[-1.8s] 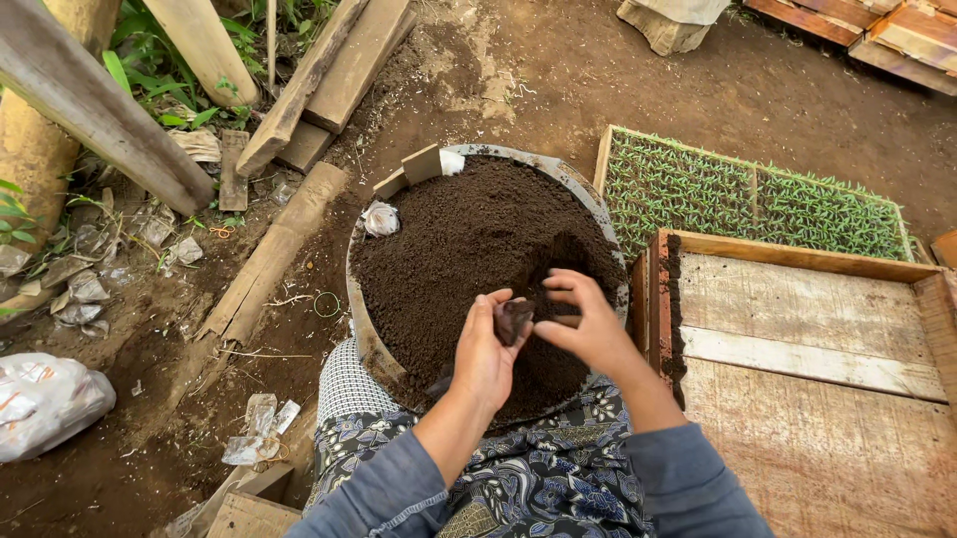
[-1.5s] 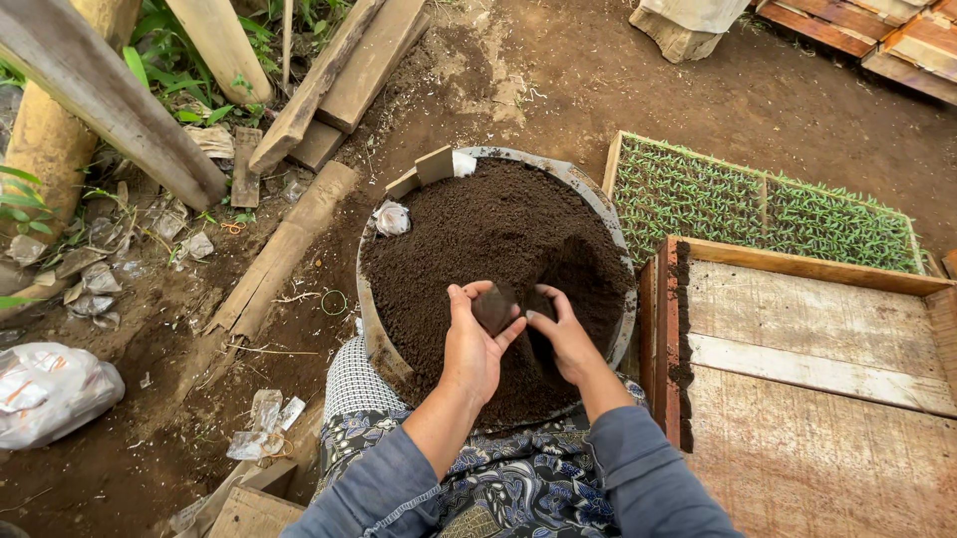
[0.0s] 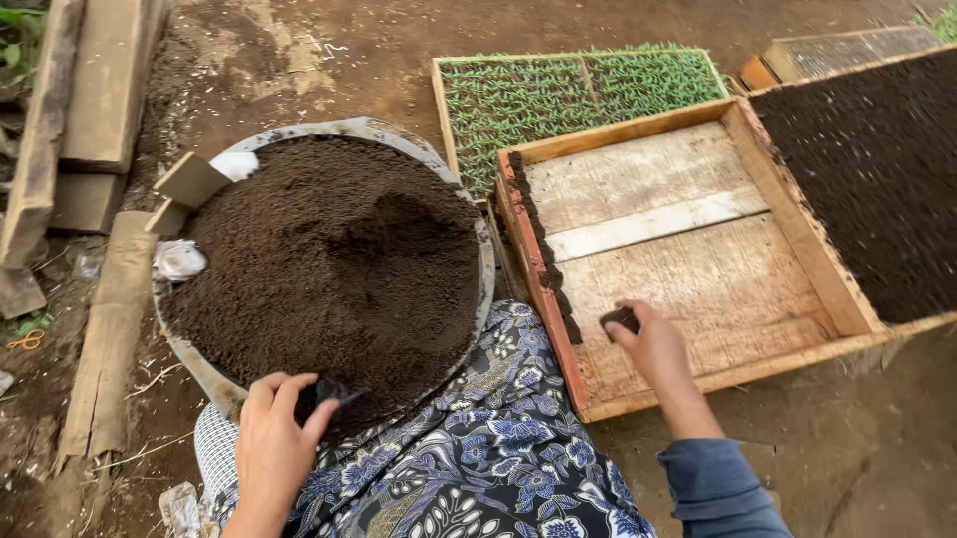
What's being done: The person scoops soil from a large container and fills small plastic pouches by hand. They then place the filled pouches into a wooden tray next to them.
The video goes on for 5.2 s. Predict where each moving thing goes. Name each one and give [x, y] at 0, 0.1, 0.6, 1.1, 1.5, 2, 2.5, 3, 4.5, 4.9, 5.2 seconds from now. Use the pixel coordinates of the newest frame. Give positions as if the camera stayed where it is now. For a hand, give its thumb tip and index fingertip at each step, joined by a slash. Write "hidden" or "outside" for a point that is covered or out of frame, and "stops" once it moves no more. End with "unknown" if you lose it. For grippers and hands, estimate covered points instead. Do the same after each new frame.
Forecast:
small plastic soil pouch: [619, 321] [604, 343] [580, 349] [578, 338] [583, 359] stops
small plastic soil pouch: [326, 395] [341, 396] [346, 398] [349, 394] [336, 401] [322, 378] [318, 361] [325, 319] [350, 315] [299, 331] [315, 318]
left hand: [332, 403]/[316, 381] [336, 415]/[319, 395] [348, 416]/[329, 391] [342, 404]/[331, 392] [329, 392]/[323, 389] [340, 372]/[321, 364] [349, 350]/[311, 337] [311, 327]/[316, 328] [329, 308]/[343, 287] [251, 325]/[291, 305] [262, 317]/[314, 295]
right hand: [606, 327]/[616, 305] [597, 346]/[607, 327] [585, 354]/[585, 339] [569, 347]/[584, 321] [442, 352]/[427, 324] [344, 377]/[347, 366] [349, 342]/[359, 354] [392, 303]/[390, 296] [371, 317]/[374, 303] [360, 305]/[371, 259] [353, 300]/[338, 268]

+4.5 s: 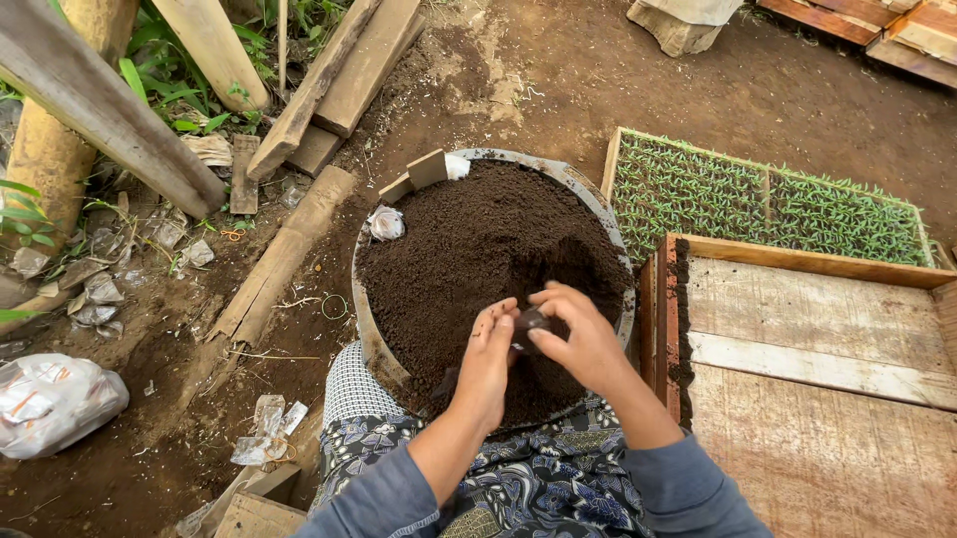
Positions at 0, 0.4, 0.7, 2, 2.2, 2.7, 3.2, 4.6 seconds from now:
small plastic soil pouch: [528, 329] [478, 323] [495, 318] [741, 486] [699, 496] [688, 489] [690, 482] hidden
small plastic soil pouch: hidden hidden hidden [453, 382] [455, 382] [512, 382] [544, 388] [535, 353]
left hand: [503, 315]/[515, 301] [434, 300]/[465, 298] [443, 297]/[486, 297] [445, 396]/[434, 365] [446, 392]/[440, 389] [498, 394]/[501, 381] [532, 394]/[539, 380] [555, 329]/[533, 322]
right hand: [529, 336]/[535, 325] [513, 321]/[531, 285] [522, 316]/[517, 284] [728, 487]/[746, 469] [691, 498]/[707, 480] [689, 494]/[700, 470] [684, 479]/[700, 464] [547, 326]/[542, 348]

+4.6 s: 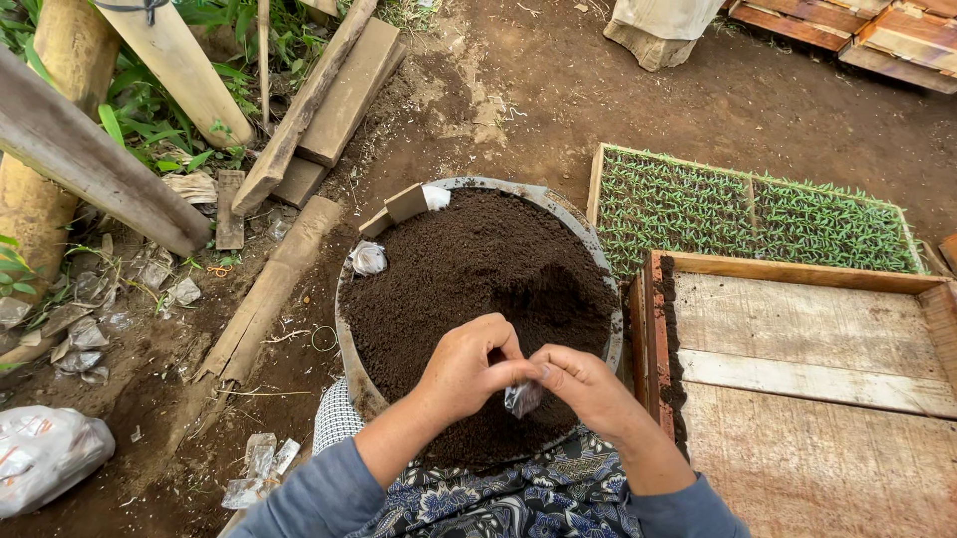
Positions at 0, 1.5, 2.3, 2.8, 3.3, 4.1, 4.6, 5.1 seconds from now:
small plastic soil pouch: [522, 393] [539, 348] [511, 340] [493, 336] [508, 340] [502, 335] [520, 332] [691, 276]
left hand: [539, 369]/[518, 363] [542, 359]/[535, 340] [480, 329]/[499, 314] [450, 315]/[488, 309] [482, 320]/[505, 312] [445, 317]/[493, 315] [462, 314]/[519, 295] [525, 310]/[551, 300]
right hand: [532, 364]/[529, 387] [575, 259]/[553, 269] [537, 345]/[545, 330] [520, 333]/[519, 301] [518, 322]/[514, 315] [522, 336]/[513, 310] [536, 332]/[534, 304] [679, 280]/[693, 274]

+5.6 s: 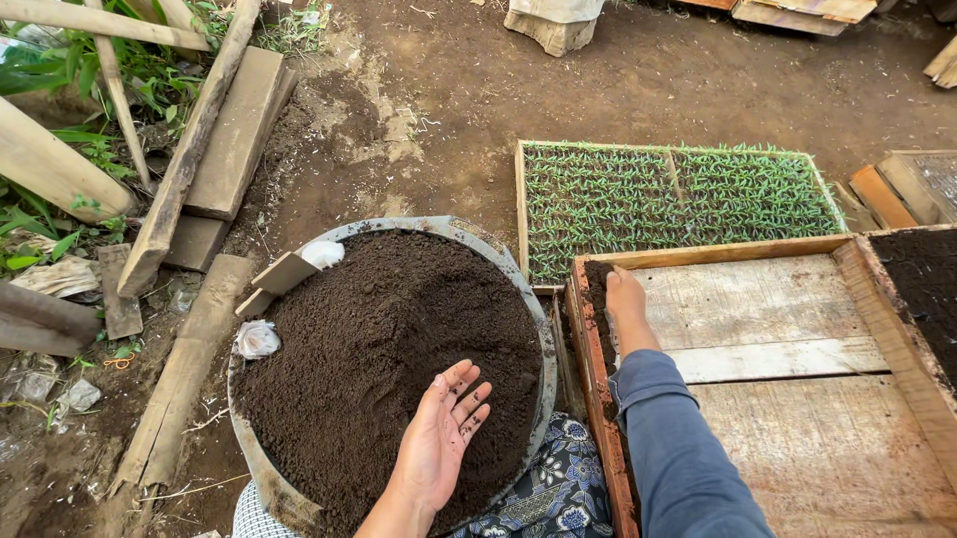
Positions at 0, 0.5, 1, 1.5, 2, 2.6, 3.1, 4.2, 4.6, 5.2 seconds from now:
left hand: [437, 379]/[467, 365] [437, 386]/[466, 372] [438, 399]/[463, 384] [356, 471]/[385, 446] [340, 497]/[362, 472] [385, 529]/[400, 507] [463, 495]/[473, 474] [390, 535]/[360, 490] [372, 509]/[367, 477] [293, 437]/[284, 424]
right hand: [612, 271]/[614, 268] [606, 275]/[611, 269] [562, 318]/[561, 300] [532, 385]/[510, 366] [483, 389]/[485, 379] [492, 397]/[482, 382] [493, 407]/[493, 391] [489, 406]/[500, 390] [466, 508]/[453, 506] [447, 494]/[451, 494]

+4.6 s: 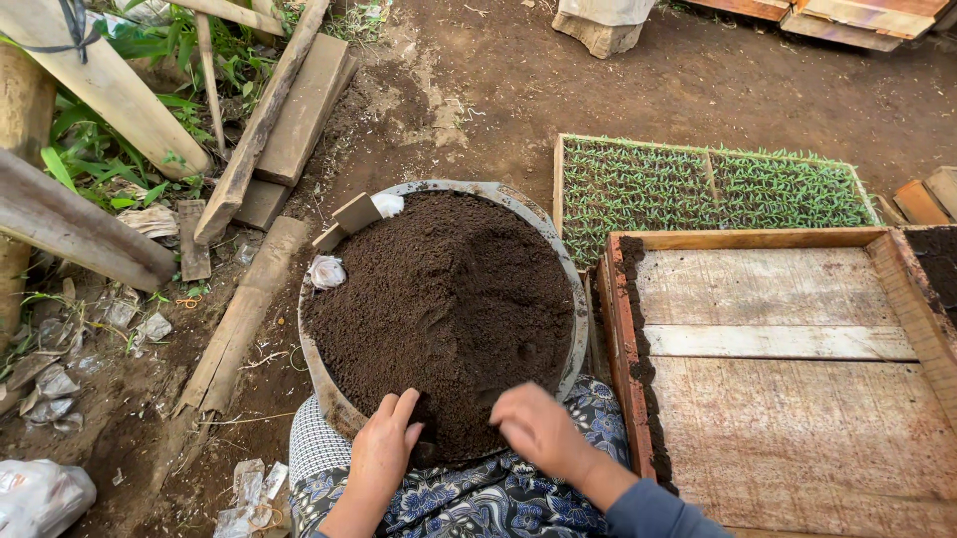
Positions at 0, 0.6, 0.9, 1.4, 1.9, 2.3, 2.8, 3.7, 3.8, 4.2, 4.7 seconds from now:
small plastic soil pouch: hidden hidden hidden hidden hidden hidden [456, 339] [485, 354] [484, 353] [454, 331] [481, 360]
left hand: [417, 427]/[414, 399] [359, 348]/[353, 337] [341, 283]/[318, 274] [325, 269]/[316, 261] [314, 263]/[315, 259] [324, 271]/[326, 268] [447, 318]/[448, 310] [490, 389]/[471, 348] [481, 387]/[473, 361] [430, 331]/[441, 335] [463, 347]/[477, 342]
right hand: [507, 418]/[494, 418] [487, 412]/[490, 415] [500, 352]/[496, 363] [502, 358]/[498, 364] [500, 363]/[496, 365] [503, 366]/[497, 367] [475, 338]/[471, 322] [495, 350]/[498, 356] [498, 347]/[500, 354] [517, 345]/[521, 330] [534, 269]/[511, 269]

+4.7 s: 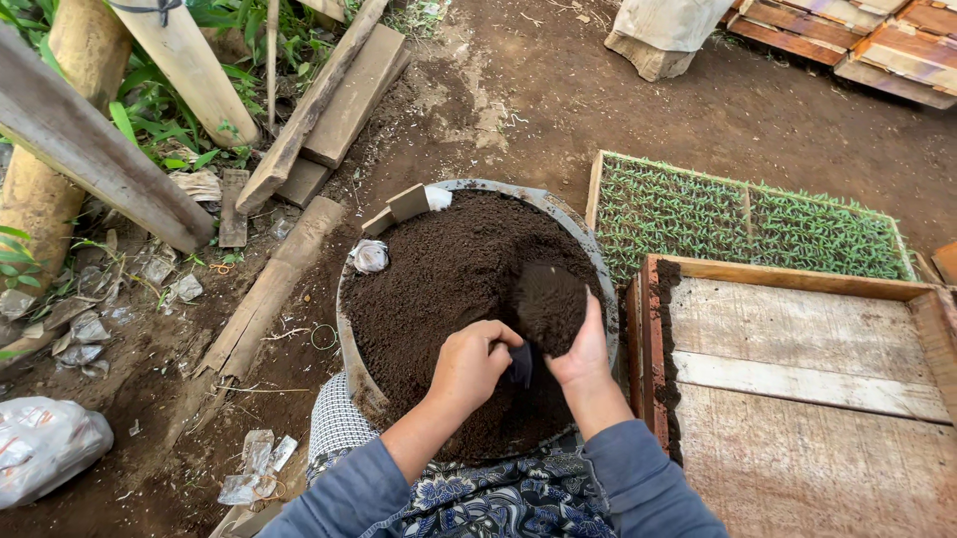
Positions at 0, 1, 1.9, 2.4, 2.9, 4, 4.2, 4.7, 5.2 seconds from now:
small plastic soil pouch: [519, 362] [549, 349] [501, 324] [508, 326] [489, 333] [504, 325] [482, 332] [510, 328] [613, 302]
left hand: [503, 347]/[517, 344] [541, 359]/[542, 340] [467, 309]/[493, 302] [478, 309]/[501, 300] [460, 315]/[488, 309] [486, 317]/[496, 307] [439, 312]/[477, 306] [450, 308]/[503, 292] [580, 313]/[582, 288]
right hand: [580, 279]/[556, 276] [558, 353]/[565, 351] [525, 321]/[525, 293] [529, 334]/[516, 313] [514, 347]/[531, 304] [536, 325]/[534, 290] [512, 341]/[517, 309] [528, 312]/[529, 302] [614, 304]/[620, 283]

